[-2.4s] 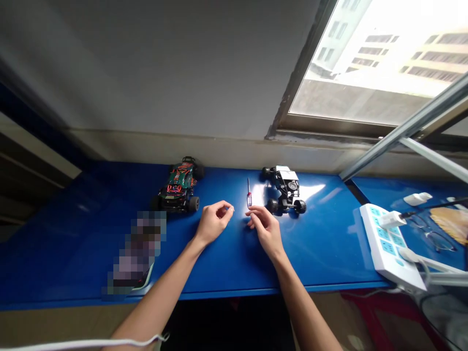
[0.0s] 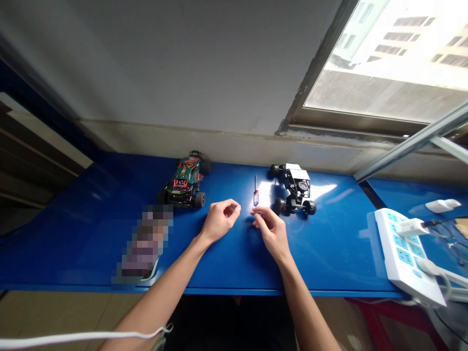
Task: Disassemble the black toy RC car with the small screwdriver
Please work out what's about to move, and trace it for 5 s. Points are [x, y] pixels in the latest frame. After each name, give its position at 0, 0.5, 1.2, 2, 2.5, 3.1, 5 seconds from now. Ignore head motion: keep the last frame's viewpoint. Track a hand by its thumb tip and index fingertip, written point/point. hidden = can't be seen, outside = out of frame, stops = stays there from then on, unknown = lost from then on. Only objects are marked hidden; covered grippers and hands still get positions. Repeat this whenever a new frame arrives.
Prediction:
small screwdriver with translucent purple-red handle: [255, 193] [255, 193] [255, 193] [255, 193] [255, 193] [255, 193] [217, 178]
left hand: [241, 208]/[241, 212] [241, 208]/[241, 213] [241, 209]/[240, 213] [241, 209]/[241, 213] [240, 209]/[240, 213] [241, 209]/[240, 214] [226, 195]/[240, 182]
right hand: [255, 215]/[251, 211] [255, 215]/[252, 211] [256, 215]/[252, 212] [255, 215]/[252, 212] [256, 215]/[252, 212] [285, 206]/[284, 195] unknown

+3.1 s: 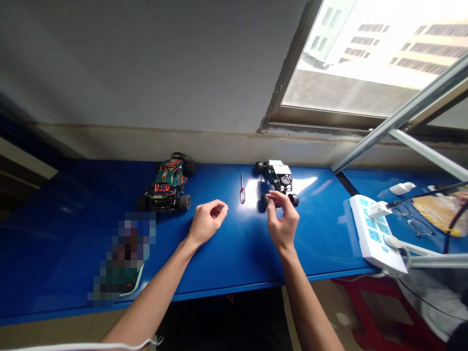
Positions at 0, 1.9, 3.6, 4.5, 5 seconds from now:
black and white toy RC car: [276, 180] hidden [234, 191] stops
small screwdriver with translucent purple-red handle: [242, 191] [201, 179] [218, 186] [244, 163] [254, 169]
left hand: [228, 208]/[228, 213] [212, 195]/[225, 181] [232, 215]/[232, 200] [242, 216]/[238, 188] [238, 218]/[233, 201]

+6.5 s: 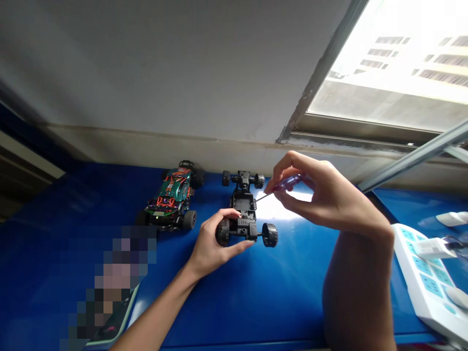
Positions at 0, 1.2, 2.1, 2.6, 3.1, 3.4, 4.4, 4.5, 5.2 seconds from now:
small screwdriver with translucent purple-red handle: [280, 187] [244, 210] [250, 203] [248, 208] [246, 209] [247, 210] [245, 212] [245, 210] [249, 209]
right hand: [277, 196]/[273, 188] [246, 197]/[232, 179] [246, 196]/[228, 177] [240, 189]/[227, 180] [239, 184]/[231, 164] [240, 185]/[233, 164] [238, 191]/[219, 161] [242, 191]/[215, 158] [237, 188]/[228, 175]

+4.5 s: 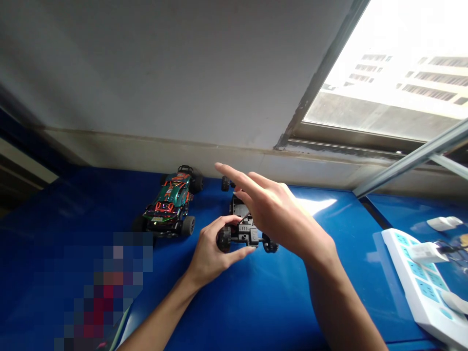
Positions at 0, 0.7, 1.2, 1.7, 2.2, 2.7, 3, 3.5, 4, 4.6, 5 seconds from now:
small screwdriver with translucent purple-red handle: [246, 215] [249, 214] [249, 213] [248, 214] [250, 212] [258, 206] [258, 203] [257, 204] [258, 201] [258, 196] [264, 192]
left hand: [251, 247]/[243, 222] [252, 245]/[245, 222] [248, 240]/[245, 221] [248, 238]/[245, 222] [248, 239]/[245, 222] [249, 239]/[246, 222] [248, 240]/[245, 222] [249, 240]/[245, 222] [249, 241]/[244, 219] [232, 218]/[236, 217] [222, 210]/[231, 212]
right hand: [244, 196]/[218, 164] [238, 194]/[229, 180] [240, 196]/[225, 177] [237, 197]/[225, 185] [242, 195]/[224, 164] [236, 199]/[224, 176] [244, 195]/[224, 166] [237, 201]/[225, 179] [252, 194]/[230, 163] [246, 195]/[229, 156] [250, 187]/[238, 153]

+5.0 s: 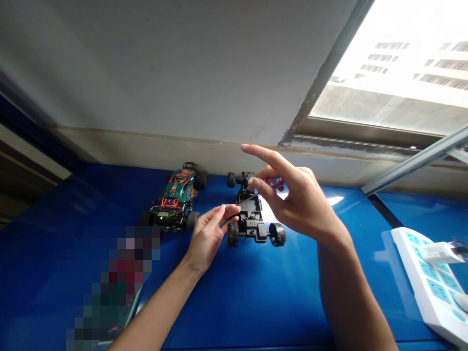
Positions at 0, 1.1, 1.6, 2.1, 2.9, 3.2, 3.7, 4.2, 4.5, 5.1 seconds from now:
black and white toy RC car: [250, 209] [250, 209] [254, 207] [256, 205] [256, 205] [256, 205] [256, 205] [260, 206] [261, 206] [256, 202]
small screwdriver with translucent purple-red handle: [268, 187] [280, 184] [282, 176] [284, 181] [286, 196] [287, 198] [296, 194] [305, 196] [304, 198] [292, 206]
left hand: [225, 205]/[234, 208] [229, 215]/[235, 206] [241, 224]/[243, 204] [259, 237]/[251, 205] [220, 219]/[230, 200] [220, 222]/[230, 200] [241, 229]/[242, 211] [249, 231]/[253, 206] [262, 243]/[259, 213] [261, 237]/[255, 217]
right hand: [254, 182]/[242, 148] [263, 181]/[254, 146] [265, 182]/[267, 178] [290, 176]/[288, 156] [294, 191]/[298, 186] [294, 191]/[303, 185] [295, 199]/[310, 181] [306, 196]/[324, 182] [307, 197]/[327, 185] [292, 207]/[311, 193]

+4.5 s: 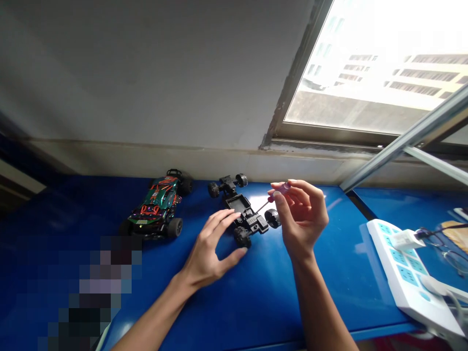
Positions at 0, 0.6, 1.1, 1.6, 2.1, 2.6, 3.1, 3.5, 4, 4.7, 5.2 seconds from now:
black and white toy RC car: [241, 208] [236, 205] [235, 204] stops
small screwdriver with translucent purple-red handle: [272, 197] [260, 205] [251, 208] [249, 211] [249, 211] [249, 211] [249, 211] [248, 211] [244, 215] [247, 209] [247, 211]
left hand: [242, 244]/[240, 214] [242, 238]/[235, 219] [240, 236]/[235, 220] stops
right hand: [276, 196]/[290, 184] [263, 206]/[274, 191] [251, 212]/[258, 195] [249, 213]/[257, 197] [250, 213]/[258, 197] [250, 214]/[258, 197] [247, 214]/[256, 199] [250, 215]/[251, 193] [241, 217]/[244, 196] [246, 215]/[248, 187] [241, 215]/[249, 190]

